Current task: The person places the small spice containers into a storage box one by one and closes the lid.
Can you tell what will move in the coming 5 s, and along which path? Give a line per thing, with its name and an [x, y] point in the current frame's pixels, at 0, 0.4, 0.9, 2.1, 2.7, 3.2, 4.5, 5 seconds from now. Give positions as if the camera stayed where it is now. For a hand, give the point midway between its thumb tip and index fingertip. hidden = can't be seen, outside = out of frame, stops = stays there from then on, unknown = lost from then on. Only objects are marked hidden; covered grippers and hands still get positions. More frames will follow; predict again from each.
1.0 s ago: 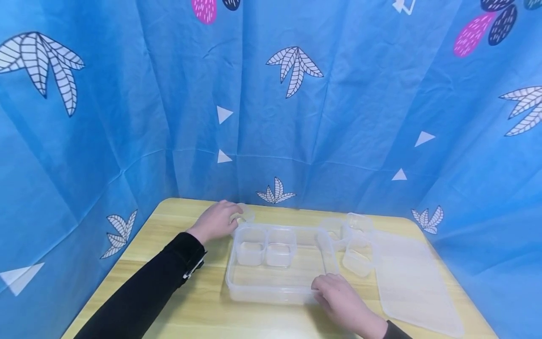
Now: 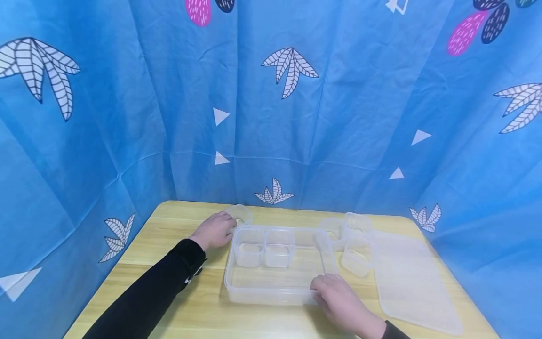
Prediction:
small clear plastic spice container: [240, 219] [239, 220] [237, 222] [223, 219] [221, 219] [233, 221] [250, 255] [249, 262]
left hand: [227, 231] [226, 233] [225, 233] [212, 229] [214, 228] [225, 238] [251, 277] [254, 279]

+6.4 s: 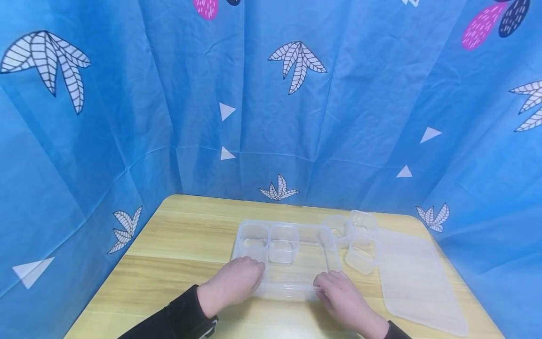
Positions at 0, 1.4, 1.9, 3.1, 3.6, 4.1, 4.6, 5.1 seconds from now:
left hand: [253, 278] [251, 281] [251, 280] [245, 259] [234, 244] [230, 241] [230, 246] [230, 246]

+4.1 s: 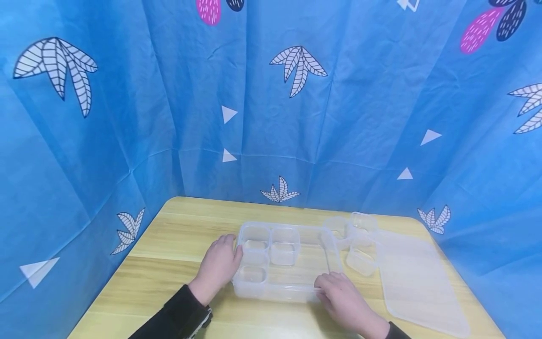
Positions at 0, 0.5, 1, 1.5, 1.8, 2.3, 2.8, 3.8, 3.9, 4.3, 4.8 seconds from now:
right hand: [312, 295] [312, 296] [313, 296] [312, 290] [322, 273] [347, 254] [352, 251] [350, 260] [351, 260] [354, 260] [361, 258]

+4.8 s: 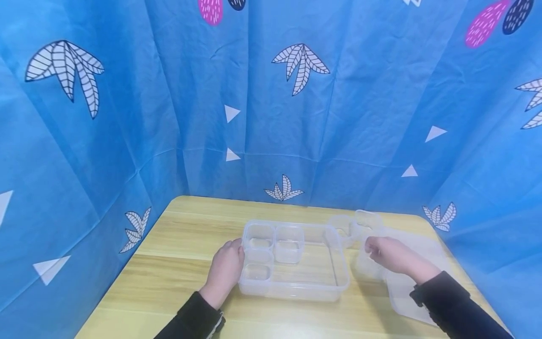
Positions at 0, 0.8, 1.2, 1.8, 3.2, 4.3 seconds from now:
small clear plastic spice container: [373, 257] [368, 232] [356, 228] [334, 229] [318, 245] [319, 248]
right hand: [365, 256] [358, 232] [346, 229] [324, 233] [311, 252] [312, 257]

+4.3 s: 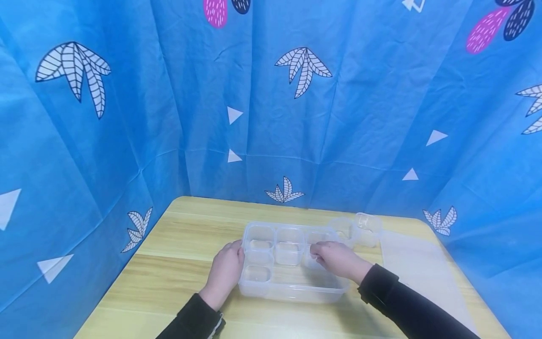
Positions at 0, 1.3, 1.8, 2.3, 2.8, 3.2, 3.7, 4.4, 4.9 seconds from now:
right hand: [313, 259] [312, 255] [310, 256] [312, 253] [324, 241] [345, 231] [359, 225] [360, 232] [359, 236]

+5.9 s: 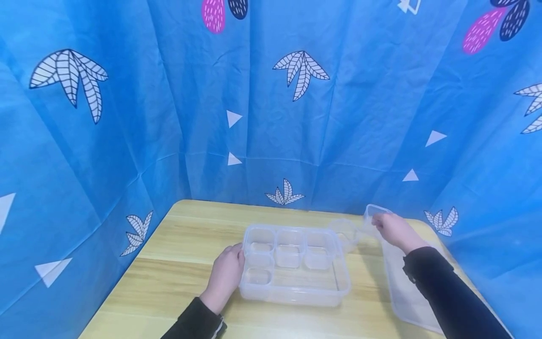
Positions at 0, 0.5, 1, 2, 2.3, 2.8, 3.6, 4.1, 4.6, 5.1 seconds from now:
small clear plastic spice container: [377, 222] [378, 216] [363, 219] [320, 246] [308, 251] [296, 256] [292, 266] [291, 269] stops
right hand: [370, 226] [370, 222] [355, 227] [308, 254] [300, 261] [292, 267] [286, 276] [284, 280] [282, 283] [282, 285]

